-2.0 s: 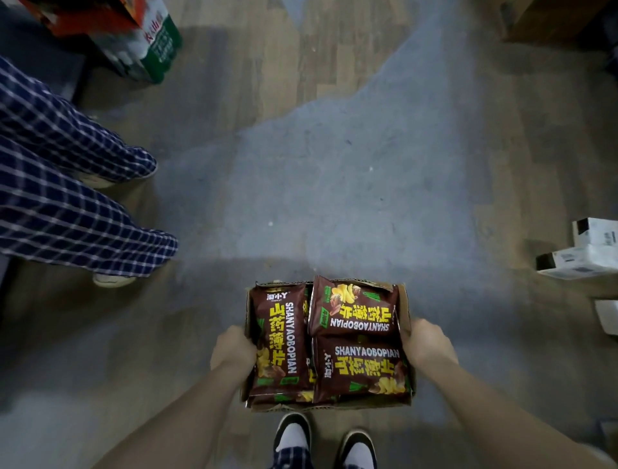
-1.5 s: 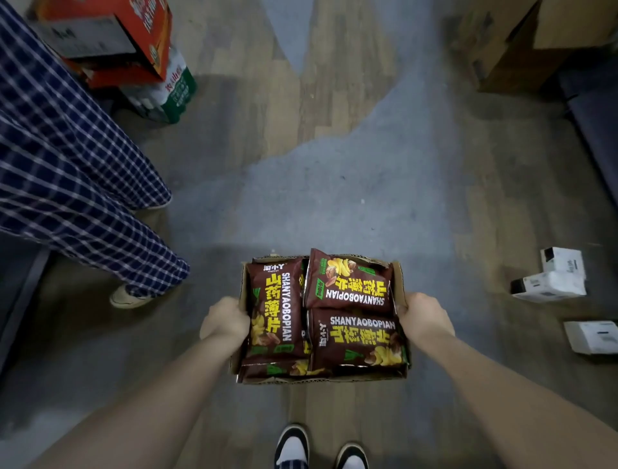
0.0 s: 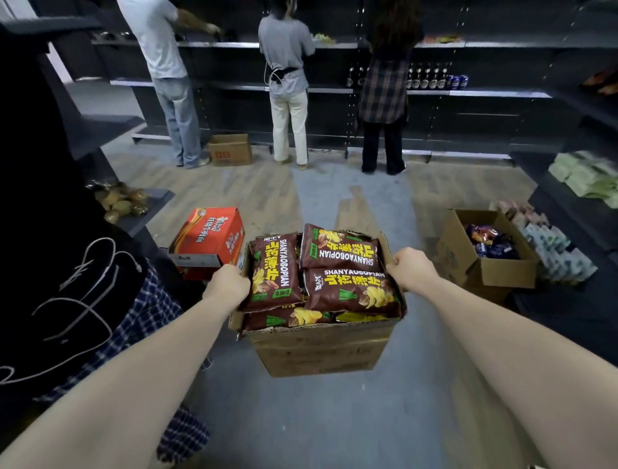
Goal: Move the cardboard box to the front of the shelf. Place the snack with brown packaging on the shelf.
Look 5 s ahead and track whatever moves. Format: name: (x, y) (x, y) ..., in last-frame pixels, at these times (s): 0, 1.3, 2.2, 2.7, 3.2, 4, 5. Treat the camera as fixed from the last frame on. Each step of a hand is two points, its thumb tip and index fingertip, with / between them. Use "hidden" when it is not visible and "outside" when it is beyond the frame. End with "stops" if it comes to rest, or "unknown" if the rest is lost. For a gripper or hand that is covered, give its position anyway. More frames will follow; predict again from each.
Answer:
cardboard box of snacks: (321, 305) (275, 171) (198, 163) (182, 174) (183, 186) (178, 185) (179, 181)
left hand: (241, 279)/(242, 288) (225, 168)/(223, 172) (156, 166)/(156, 169) (151, 181)/(151, 187) (157, 194)/(158, 201) (154, 193)/(159, 197) (146, 186)/(137, 191)
right hand: (393, 266)/(399, 275) (305, 141)/(307, 140) (217, 138)/(219, 139) (192, 152)/(194, 153) (190, 165)/(192, 168) (189, 166)/(190, 169) (180, 162)/(182, 164)

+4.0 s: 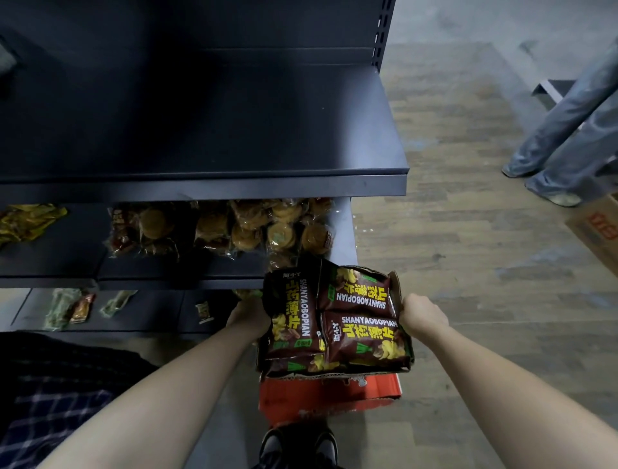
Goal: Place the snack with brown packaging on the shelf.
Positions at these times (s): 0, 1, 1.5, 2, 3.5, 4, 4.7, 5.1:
brown snack bag: (293, 311) (293, 311) (296, 299) (295, 292) (268, 279) (197, 128) (66, 81) outside
brown snack bag: (357, 290) (357, 290) (353, 286) (350, 284) (301, 272) (256, 128) (137, 90) (124, 78)
left hand: (263, 309)/(264, 320) (266, 291)/(256, 278) (323, 291)/(283, 274) (308, 309)/(283, 269) (260, 227)/(291, 233) outside/(232, 58) outside outside
right hand: (407, 311)/(405, 314) (400, 291)/(401, 295) (347, 303)/(353, 276) (339, 303)/(347, 274) (285, 229)/(283, 213) (216, 51)/(230, 21) (83, 4)/(95, 11) outside/(113, 33)

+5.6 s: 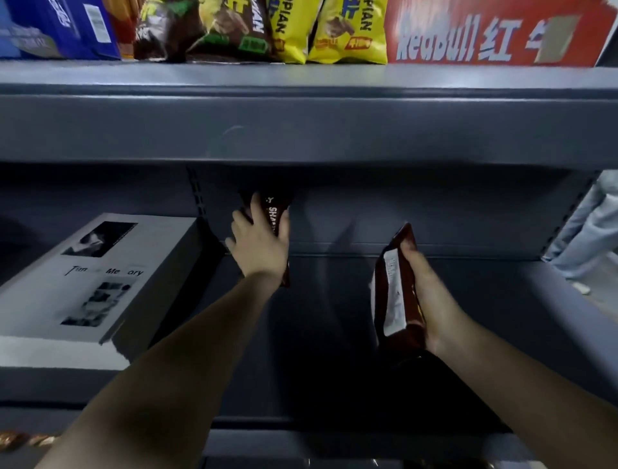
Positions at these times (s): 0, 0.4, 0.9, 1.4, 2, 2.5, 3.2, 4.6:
brown snack bag: (268, 237) (267, 231) (267, 230) (264, 214) stops
brown snack bag: (397, 295) (403, 295) (378, 298) (329, 285) (260, 240) (267, 240) (262, 241) (274, 256)
left hand: (284, 210)/(253, 196) (292, 211)/(247, 195) (287, 267)/(259, 215) (258, 250)/(245, 215) (281, 278)/(231, 225) (278, 285)/(238, 215) (285, 273)/(239, 226) outside
right hand: (396, 243)/(371, 270) (402, 245)/(377, 274) (372, 246)/(353, 271) (313, 248)/(340, 225) (240, 238)/(285, 204) (258, 273)/(273, 246) (260, 261)/(275, 249) outside

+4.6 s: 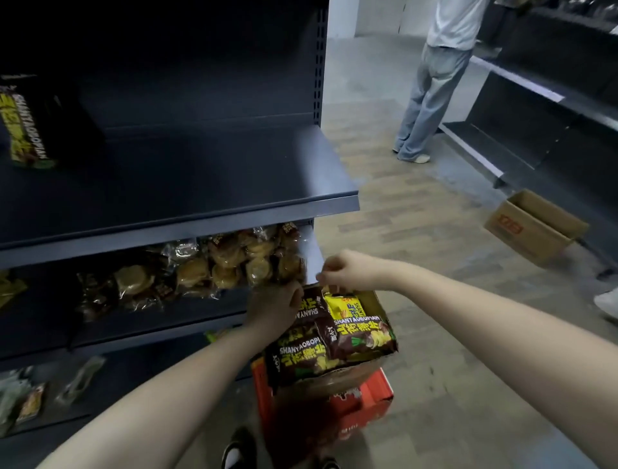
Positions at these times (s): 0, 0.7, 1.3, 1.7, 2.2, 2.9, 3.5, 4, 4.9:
brown snack bag: (299, 354) (304, 358) (306, 345) (316, 316) (330, 296) (334, 276) (295, 205) (159, 166) outside
brown snack bag: (359, 337) (346, 339) (357, 321) (354, 311) (343, 289) (359, 262) (330, 197) (173, 143) (48, 112)
left hand: (298, 286)/(298, 291) (316, 380)/(310, 328) (308, 359)/(310, 332) (301, 318)/(319, 290) (343, 278)/(318, 256) (365, 278)/(356, 215) (318, 160)/(291, 142) (156, 116)/(150, 99) (7, 100)/outside
right hand: (317, 276)/(325, 286) (340, 361)/(337, 319) (342, 332)/(335, 310) (343, 284)/(339, 288) (350, 259)/(319, 278) (356, 225)/(318, 234) (327, 148)/(304, 166) (173, 100)/(196, 90) (78, 89)/(85, 92)

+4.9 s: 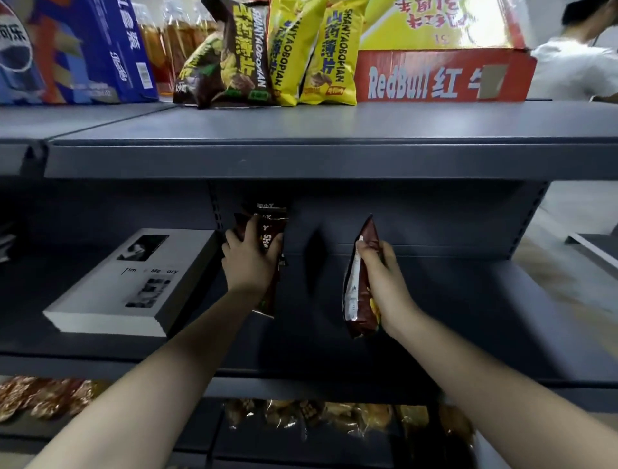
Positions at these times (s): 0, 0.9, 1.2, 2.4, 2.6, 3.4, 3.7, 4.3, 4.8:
brown snack bag: (261, 263) (264, 253) (263, 253) (251, 222) stops
brown snack bag: (362, 278) (374, 280) (361, 279) (261, 268) (259, 271) (257, 273) (259, 273) (257, 271) (255, 270)
left hand: (279, 235)/(256, 217) (290, 249)/(241, 220) (288, 282)/(230, 253) (262, 288)/(235, 239) (276, 297)/(237, 241) (265, 266)/(251, 238) (266, 272)/(249, 238) (269, 306)/(227, 251) (266, 304)/(231, 255)
right hand: (358, 242)/(356, 241) (370, 243)/(366, 244) (358, 244)/(354, 243) (253, 290)/(274, 231) (255, 300)/(270, 232) (254, 230)/(270, 231) (241, 234)/(257, 232) (244, 278)/(256, 253) (252, 276)/(263, 263)

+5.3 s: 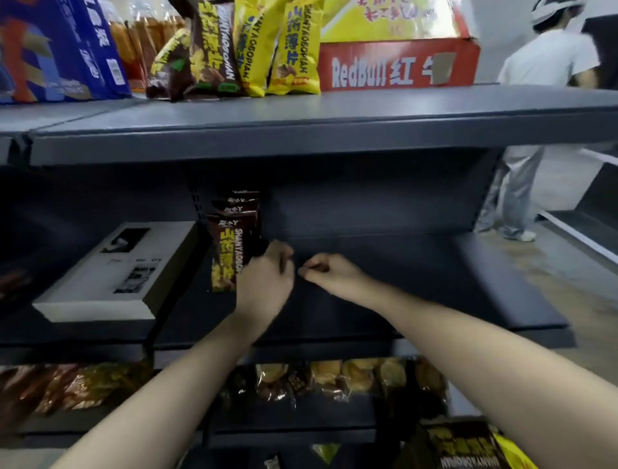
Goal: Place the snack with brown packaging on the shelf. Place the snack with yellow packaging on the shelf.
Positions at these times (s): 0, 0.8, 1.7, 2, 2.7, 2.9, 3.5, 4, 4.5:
brown snack bag: (464, 448) (464, 448) (477, 460) (476, 463) (479, 443) (500, 431) (578, 452) (584, 376) (431, 303)
yellow snack bag: (515, 454) (515, 454) outside outside outside outside (600, 468) (592, 369) (446, 292)
left hand: (284, 256)/(287, 247) (475, 399)/(471, 410) outside/(466, 436) outside/(467, 430) outside/(471, 431) (523, 462)/(496, 417) (604, 421)/(577, 389) outside/(582, 301) (463, 265)/(440, 244)
right hand: (299, 269)/(301, 267) (504, 404)/(507, 418) outside/(552, 466) outside outside outside/(552, 460) outside/(569, 401) outside (462, 253)/(454, 235)

